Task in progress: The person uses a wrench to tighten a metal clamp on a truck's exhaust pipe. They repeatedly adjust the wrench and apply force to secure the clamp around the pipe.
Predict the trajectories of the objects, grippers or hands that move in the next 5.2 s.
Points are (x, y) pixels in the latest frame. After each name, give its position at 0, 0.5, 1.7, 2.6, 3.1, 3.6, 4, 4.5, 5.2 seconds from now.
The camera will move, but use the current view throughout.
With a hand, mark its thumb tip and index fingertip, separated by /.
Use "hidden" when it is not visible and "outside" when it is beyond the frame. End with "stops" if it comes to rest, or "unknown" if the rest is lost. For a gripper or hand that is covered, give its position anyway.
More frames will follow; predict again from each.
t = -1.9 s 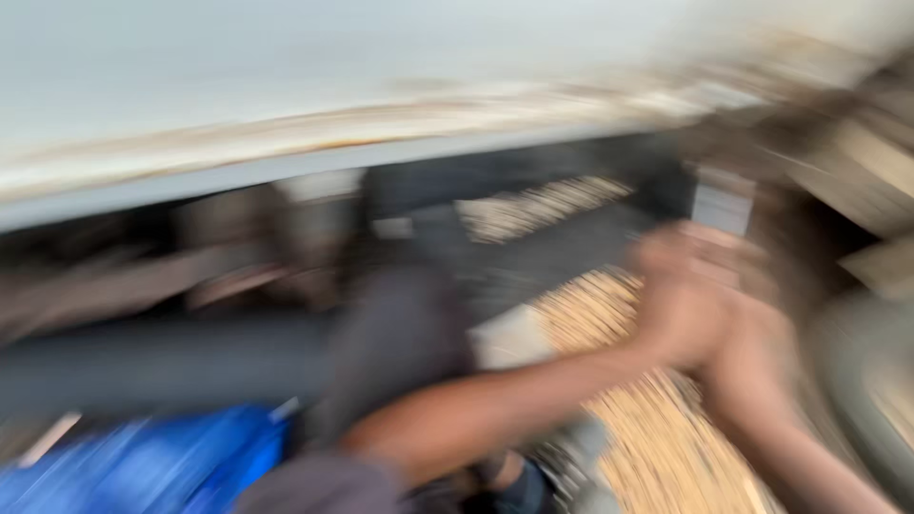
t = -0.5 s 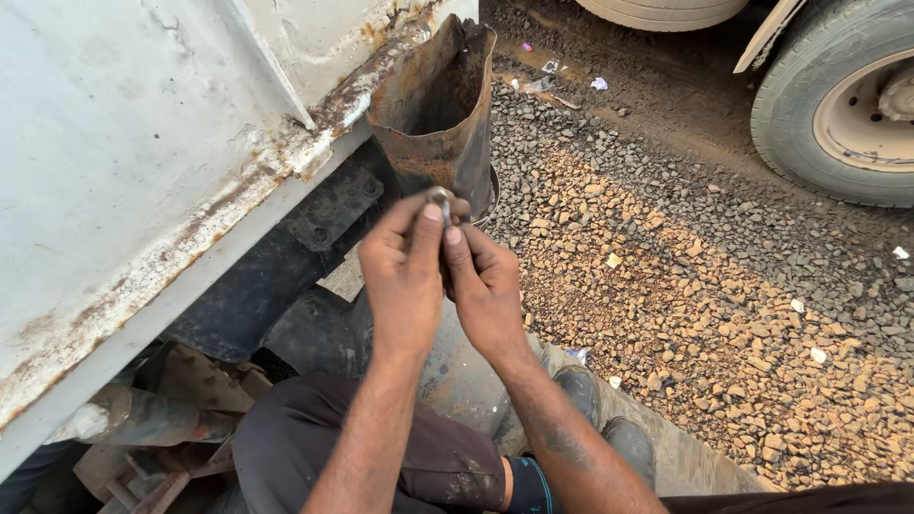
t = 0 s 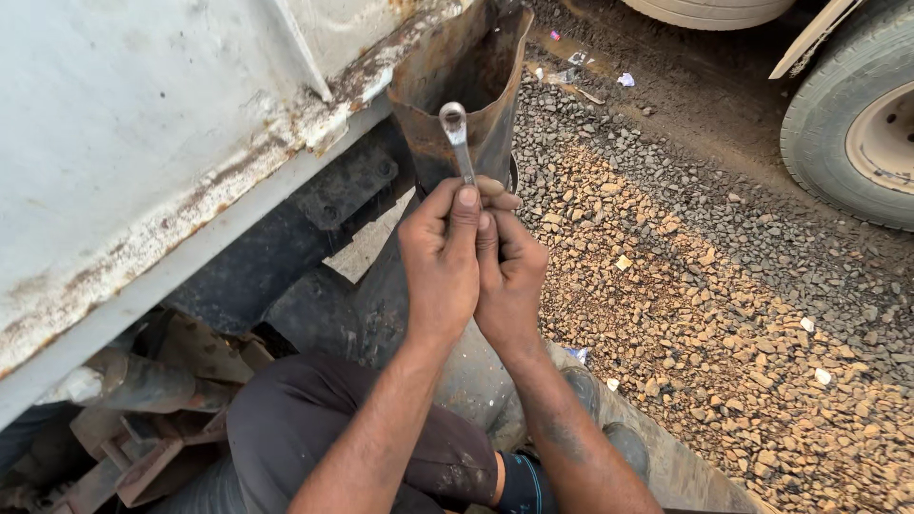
silver ring wrench: (467, 174) (479, 200) (489, 208) (483, 194) (481, 192) (480, 190) (492, 204) (493, 212) (489, 212)
left hand: (471, 202)/(496, 210) (478, 210)/(507, 234) (484, 207)/(514, 232) (468, 211)/(510, 232) (469, 206)/(511, 227) (472, 205)/(508, 231) (489, 209)/(515, 237) (488, 213)/(512, 241) (400, 193)/(437, 190)
right hand: (480, 228)/(469, 226) (486, 233)/(481, 213) (479, 239)/(477, 249) (472, 240)/(474, 240) (474, 233)/(474, 240) (473, 236)/(470, 239) (480, 238)/(474, 244) (486, 232)/(472, 248) (494, 242)/(469, 266)

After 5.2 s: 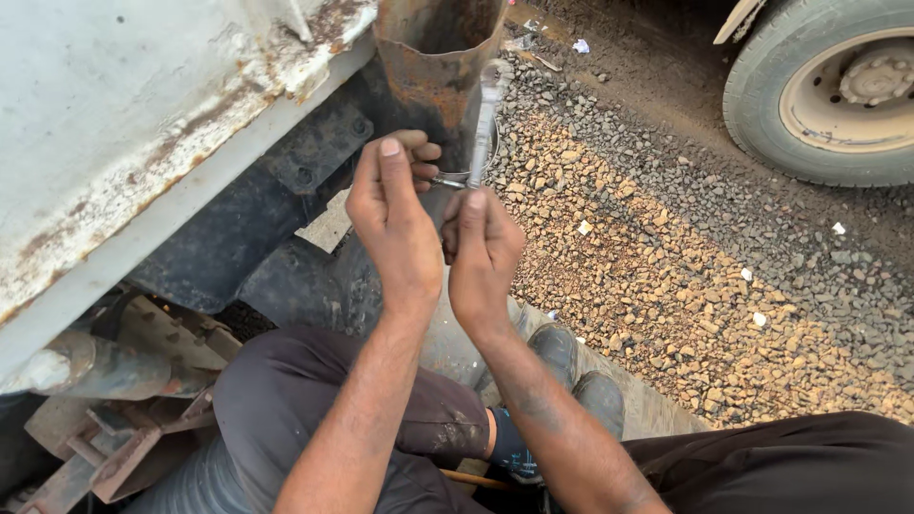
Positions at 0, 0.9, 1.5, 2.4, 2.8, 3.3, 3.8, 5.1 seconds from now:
silver ring wrench: (478, 164) (491, 142) (477, 148) (475, 150) (466, 149) (449, 156) (445, 149) (453, 157)
left hand: (389, 144)/(425, 143) (423, 150)/(433, 140) (465, 156)/(495, 166) (478, 163)/(500, 167) (469, 160)/(491, 163) (457, 158)/(476, 158) (441, 149)/(459, 144) (441, 155)/(473, 189)
right hand: (486, 195)/(459, 223) (499, 166)/(464, 196) (472, 182)/(443, 207) (475, 182)/(447, 213) (450, 194)/(436, 217) (443, 200)/(436, 213) (436, 213)/(444, 201) (457, 214)/(448, 223)

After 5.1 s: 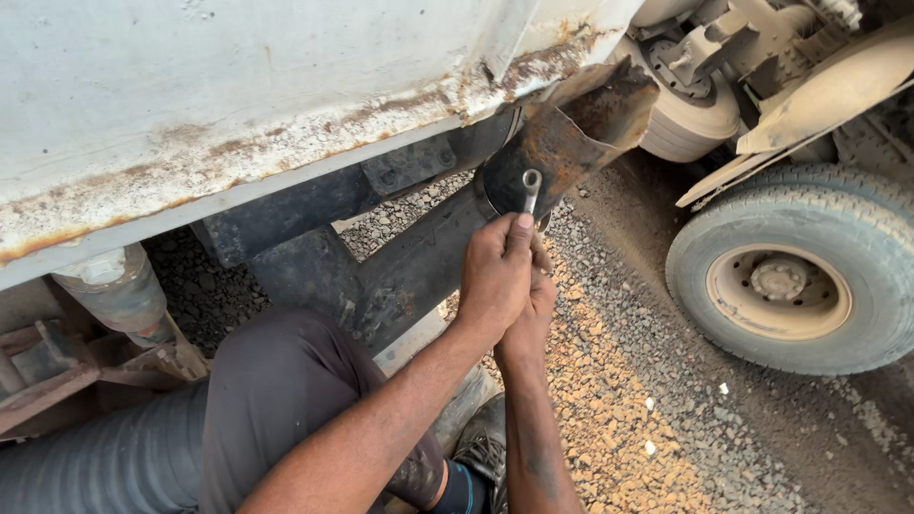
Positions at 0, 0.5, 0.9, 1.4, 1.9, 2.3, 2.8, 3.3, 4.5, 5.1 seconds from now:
silver ring wrench: (527, 217) (529, 211) (525, 208) (518, 207) (522, 207) (524, 208) (527, 204) (529, 201) (559, 239) (560, 236)
left hand: (529, 213)/(541, 251) (528, 209)/(540, 251) (526, 206)/(537, 246) (521, 202)/(531, 245) (525, 202)/(533, 245) (526, 204)/(534, 247) (528, 203)/(536, 245) (529, 199)/(537, 243) (473, 166)/(504, 181) (472, 168)/(504, 182)
right hand: (503, 265)/(489, 269) (510, 260)/(491, 263) (505, 263)/(491, 257) (500, 258)/(492, 251) (501, 258)/(493, 252) (498, 260)/(496, 254) (503, 258)/(492, 260) (504, 255)/(501, 242) (558, 255)/(551, 245) (568, 253)/(571, 239)

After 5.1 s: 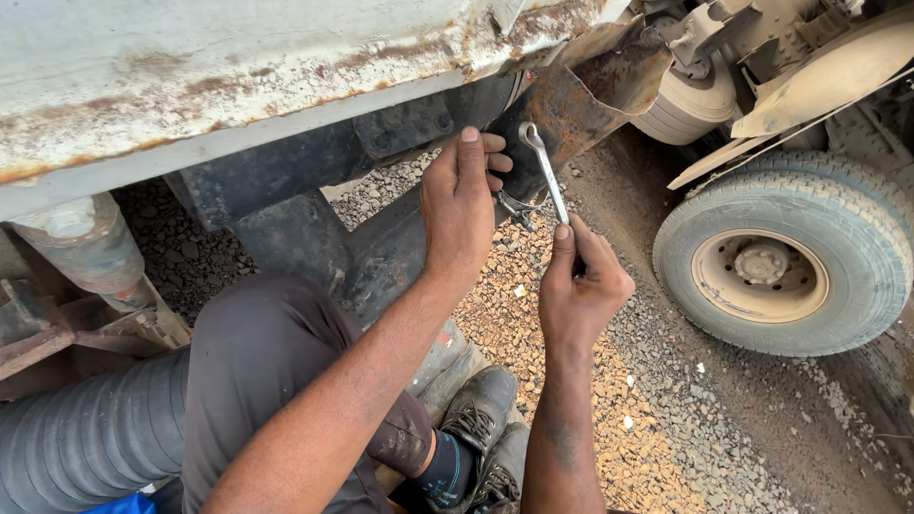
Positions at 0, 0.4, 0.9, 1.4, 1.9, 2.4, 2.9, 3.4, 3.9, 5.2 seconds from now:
silver ring wrench: (558, 208) (545, 210) (556, 205) (562, 204) (563, 204) (568, 207) (574, 207) (580, 207) (559, 203) (534, 204)
left hand: (470, 133)/(503, 150) (469, 132)/(505, 147) (469, 134)/(503, 154) (469, 135)/(503, 153) (469, 133)/(503, 153) (471, 133)/(504, 151) (471, 134)/(504, 152) (472, 134)/(504, 150) (470, 133)/(501, 147) (530, 186)/(547, 208)
right hand: (566, 226)/(569, 212) (560, 225)/(562, 215) (561, 225)/(561, 218) (566, 225)/(561, 220) (567, 223)/(559, 226) (577, 223)/(570, 220) (582, 224)/(571, 223) (584, 226)/(574, 223) (564, 223)/(558, 219) (515, 231)/(497, 226)

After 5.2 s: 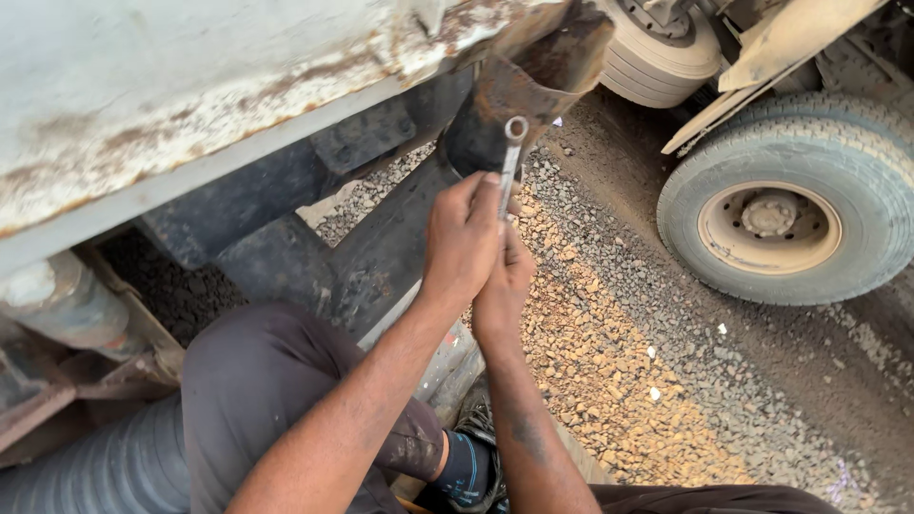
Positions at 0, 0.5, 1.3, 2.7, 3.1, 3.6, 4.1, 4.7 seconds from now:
silver ring wrench: (504, 196) (508, 199) (506, 183) (506, 179) (512, 190) (508, 177) (519, 177) (517, 175)
left hand: (495, 179)/(517, 197) (512, 198)/(527, 225) (507, 195)/(511, 234) (520, 182)/(526, 226) (525, 190)/(526, 228) (519, 190)/(528, 224) stops
right hand: (490, 226)/(472, 223) (490, 221)/(474, 233) (487, 219)/(470, 224) (500, 216)/(470, 233) stops

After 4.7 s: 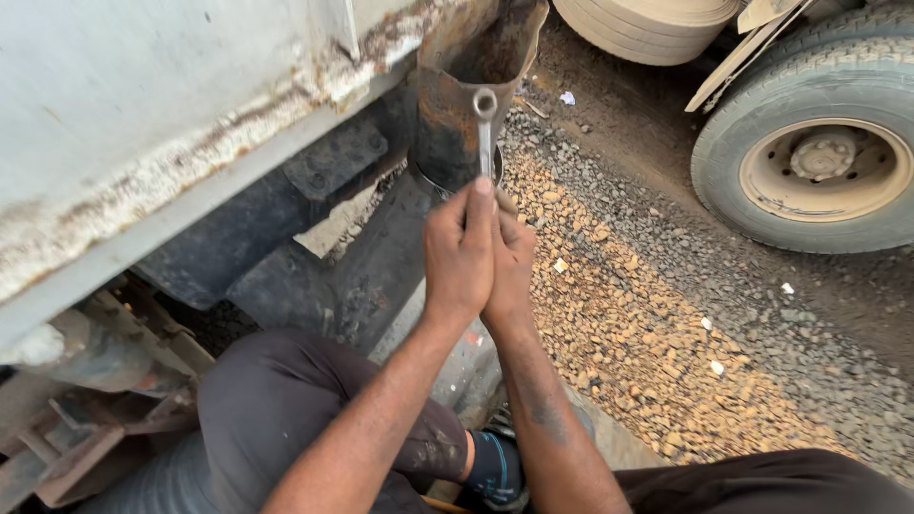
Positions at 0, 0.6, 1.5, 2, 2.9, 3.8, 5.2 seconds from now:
silver ring wrench: (486, 171) (470, 179) (459, 189) (479, 198) (489, 195) (489, 189) (474, 192)
left hand: (484, 187)/(505, 215) (467, 183)/(497, 215) (455, 185)/(472, 178) (473, 194)/(481, 194) (466, 191)/(460, 159) (479, 193)/(467, 148) (477, 198)/(463, 157)
right hand: (480, 212)/(460, 238) (477, 204)/(454, 231) (462, 216)/(478, 203) (479, 208)/(471, 221) (493, 210)/(488, 226) (491, 209)/(485, 222) (462, 237)/(462, 225)

